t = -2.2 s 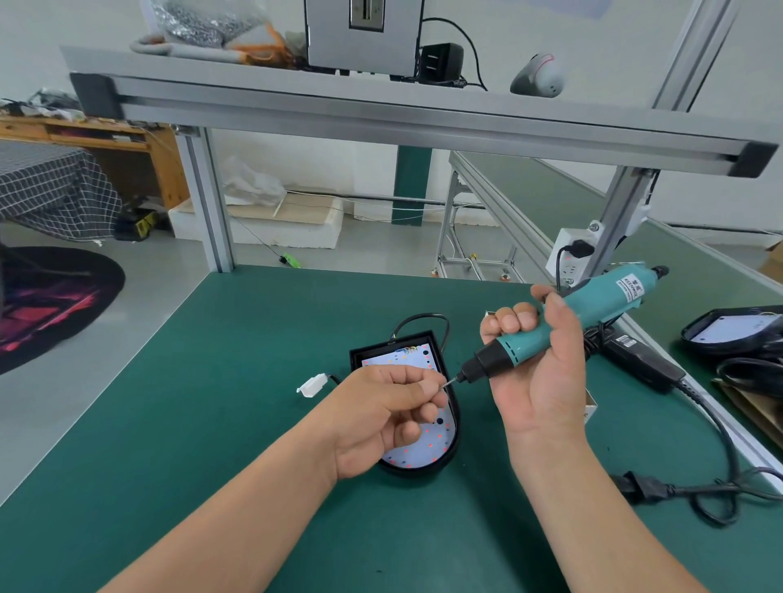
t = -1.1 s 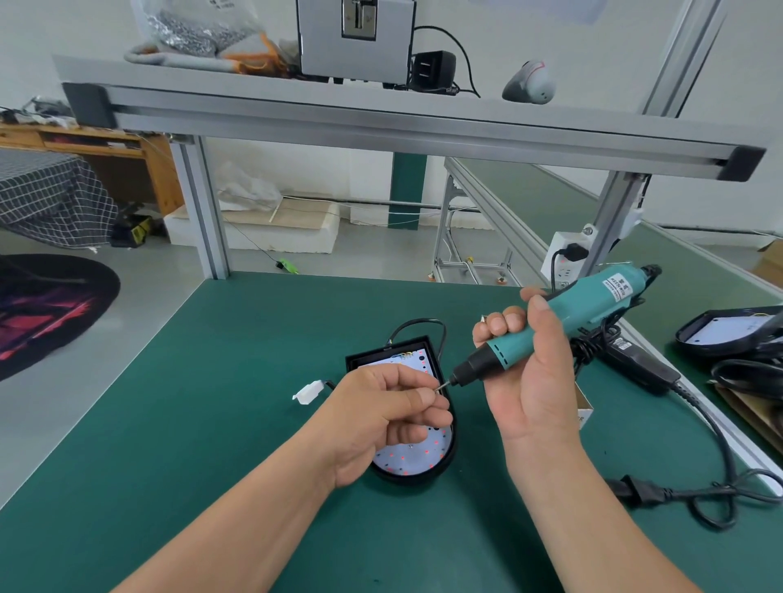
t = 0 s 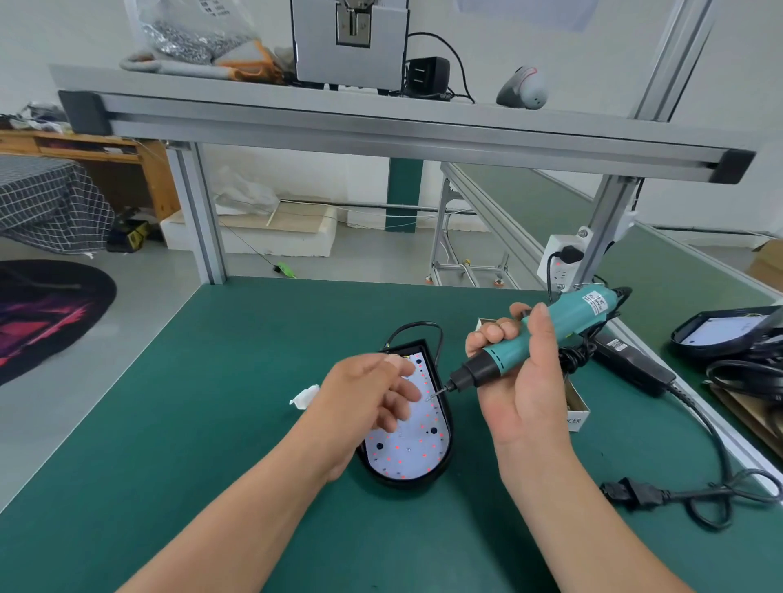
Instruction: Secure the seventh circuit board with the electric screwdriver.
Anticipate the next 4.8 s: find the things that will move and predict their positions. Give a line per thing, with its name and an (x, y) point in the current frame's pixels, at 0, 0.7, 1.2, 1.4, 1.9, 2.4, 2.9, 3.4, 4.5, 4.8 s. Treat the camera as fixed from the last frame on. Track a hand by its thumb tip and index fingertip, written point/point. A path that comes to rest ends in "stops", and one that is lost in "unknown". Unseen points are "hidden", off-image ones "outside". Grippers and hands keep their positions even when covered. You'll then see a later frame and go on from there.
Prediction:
teal electric screwdriver: (541, 335) (560, 325) (529, 319) (525, 316) (483, 303) (552, 322) stops
black lamp housing with LED board and cable: (404, 416) (414, 440) (415, 440) (414, 440) (415, 440) (400, 438) stops
left hand: (394, 364)/(410, 374) (432, 433)/(409, 430) (422, 431)/(409, 438) (417, 433)/(411, 439) (411, 437)/(410, 445) (413, 400)/(420, 409) (411, 397)/(422, 395) (428, 403)/(441, 401) (428, 403)/(436, 393) (429, 405)/(434, 394)
right hand: (531, 304)/(512, 310) (534, 304)/(530, 310) (496, 308)/(500, 311) (487, 311)/(490, 308) (439, 322)/(443, 313) (532, 301)/(521, 298) (539, 299)/(528, 300) (531, 301)/(520, 300) stops

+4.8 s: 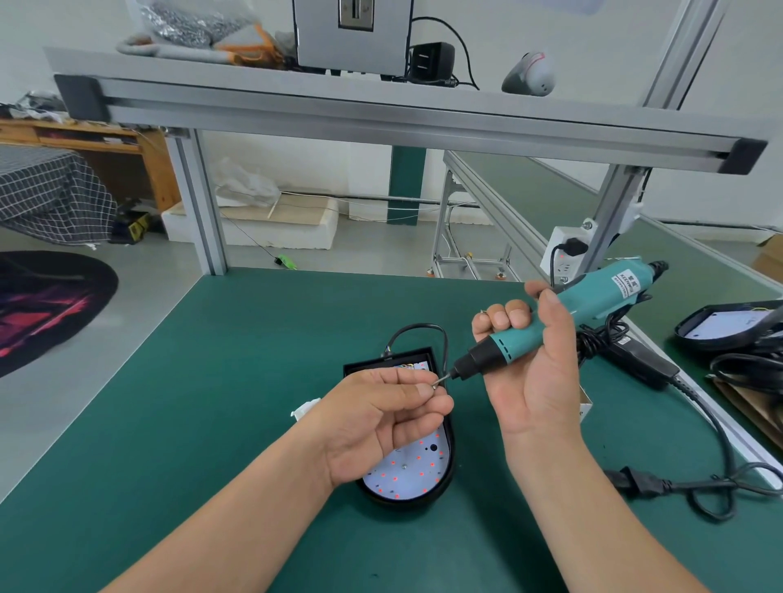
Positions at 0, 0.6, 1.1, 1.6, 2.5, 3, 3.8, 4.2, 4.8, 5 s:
teal electric screwdriver: (558, 315) (560, 314) (560, 314) (557, 315) (560, 310) (550, 318) (555, 323) (552, 321) (543, 325) (545, 327)
left hand: (431, 396)/(436, 385) (429, 394)/(438, 387) (428, 394)/(437, 387) (430, 395)/(440, 385) (426, 394)/(431, 387) (425, 388)/(431, 382) (425, 389)/(436, 379) (426, 393)/(433, 382) (423, 391)/(432, 377) (407, 375)/(424, 377)

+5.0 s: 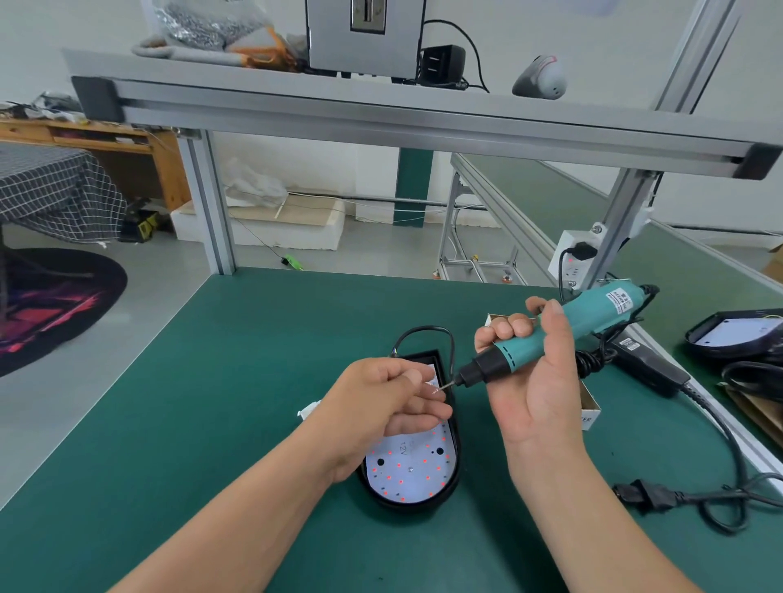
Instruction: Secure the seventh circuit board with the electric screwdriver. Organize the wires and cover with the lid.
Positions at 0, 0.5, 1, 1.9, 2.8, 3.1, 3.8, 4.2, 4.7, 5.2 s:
teal electric screwdriver: (554, 331) (558, 322) (483, 299) (455, 292) (533, 291) (633, 341) (620, 376) (619, 375) (630, 396) (630, 396)
black lamp housing with LED board and cable: (407, 432) (415, 428) (417, 424) (418, 423) (418, 426) (416, 427) (415, 422) (415, 422) (412, 431) (369, 403)
small silver screw: (437, 391) (438, 382) (384, 383) (380, 385) hidden hidden hidden hidden hidden hidden
left hand: (413, 377)/(431, 380) (439, 453)/(435, 464) (479, 493)/(432, 474) (473, 489)/(423, 482) (491, 486)/(432, 463) (428, 429)/(429, 440) (510, 377)/(539, 371) (521, 380)/(569, 353) (449, 345)/(422, 372) (350, 329)/(363, 330)
right hand: (541, 301)/(528, 306) (541, 295)/(531, 301) (452, 284)/(457, 287) (419, 293)/(427, 287) (493, 287)/(487, 282) (612, 318)/(605, 330) (609, 395)/(618, 388) (603, 392)/(611, 383) (527, 364)/(511, 348) (416, 415)/(421, 392)

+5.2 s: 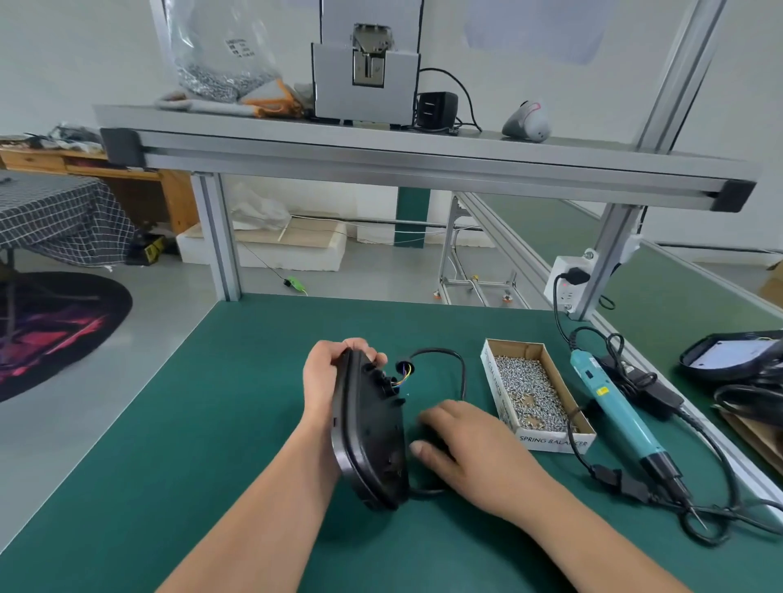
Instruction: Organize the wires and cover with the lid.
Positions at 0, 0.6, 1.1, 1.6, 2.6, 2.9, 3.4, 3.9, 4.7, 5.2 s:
black lamp housing with LED board and cable: (371, 428) (408, 487) (410, 499) (413, 493) (413, 492) (413, 494) (412, 492) (411, 495) (420, 495) (410, 462)
left hand: (352, 355)/(365, 357) (363, 398)/(389, 385) (416, 377)/(426, 373) (424, 400)/(438, 393) (406, 396)/(427, 384) (416, 414)/(420, 406) (411, 413)/(426, 406) (415, 426)/(426, 409) (390, 429)/(371, 432) (389, 382)/(374, 377)
right hand: (416, 440)/(421, 417) (422, 365)/(401, 341) (418, 360)/(409, 354) (438, 361)/(427, 369) (443, 354)/(424, 365) (433, 356)/(418, 366) (445, 357)/(431, 369) (450, 356)/(433, 371) (423, 419)/(423, 401) (425, 406)/(423, 383)

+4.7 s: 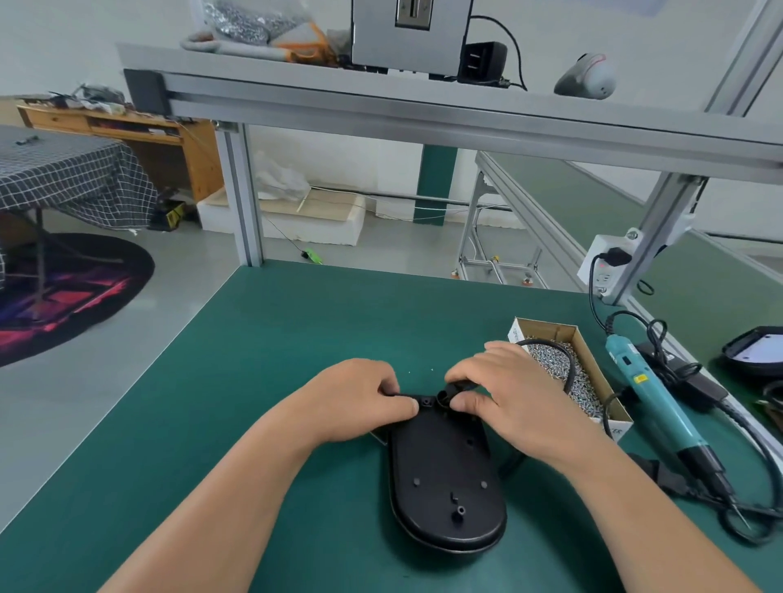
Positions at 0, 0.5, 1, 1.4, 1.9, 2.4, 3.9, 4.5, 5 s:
black lamp housing with LED board and cable: (444, 471) (434, 437) (420, 414) (419, 417) (421, 416) (418, 415) (534, 320) (466, 340) (450, 366)
left hand: (416, 402)/(395, 404) (416, 355)/(400, 349) (408, 317)/(429, 316) (410, 322)/(425, 312) (411, 321)/(423, 308) (408, 321)/(422, 309) (443, 462)/(450, 437) (413, 370)/(406, 374) (369, 370)/(388, 332)
right hand: (450, 394)/(450, 376) (452, 382)/(450, 359) (455, 371)/(456, 347) (458, 375)/(458, 348) (452, 370)/(449, 354) (441, 367)/(443, 352) (542, 333)/(532, 325) (506, 359)/(485, 336) (484, 381)/(464, 335)

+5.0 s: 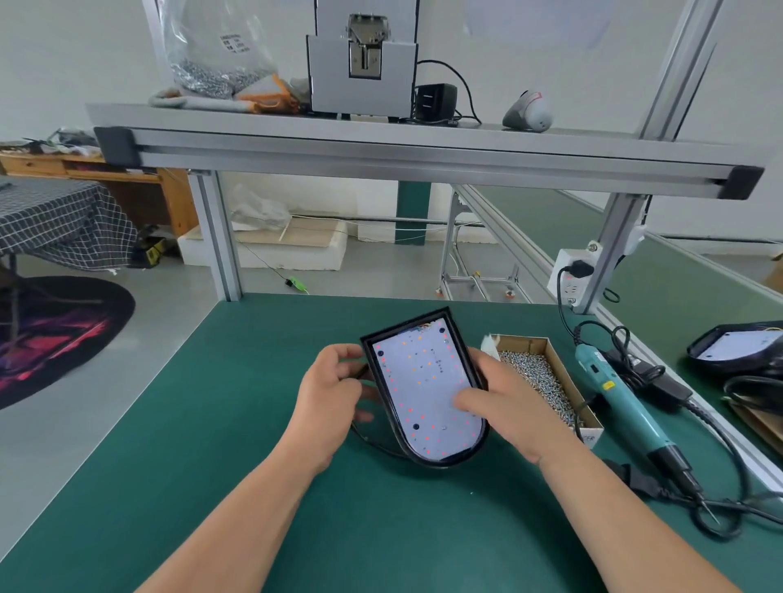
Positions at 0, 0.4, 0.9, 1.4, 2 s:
black lamp housing with LED board and cable: (426, 388) (428, 408) (518, 349) outside outside
left hand: (347, 398)/(365, 358) (350, 399)/(364, 353) (367, 373)/(373, 355) (365, 376)/(381, 368) (362, 373)/(383, 371)
right hand: (459, 400)/(436, 356) (444, 412)/(431, 394) (520, 355)/(517, 334) outside outside

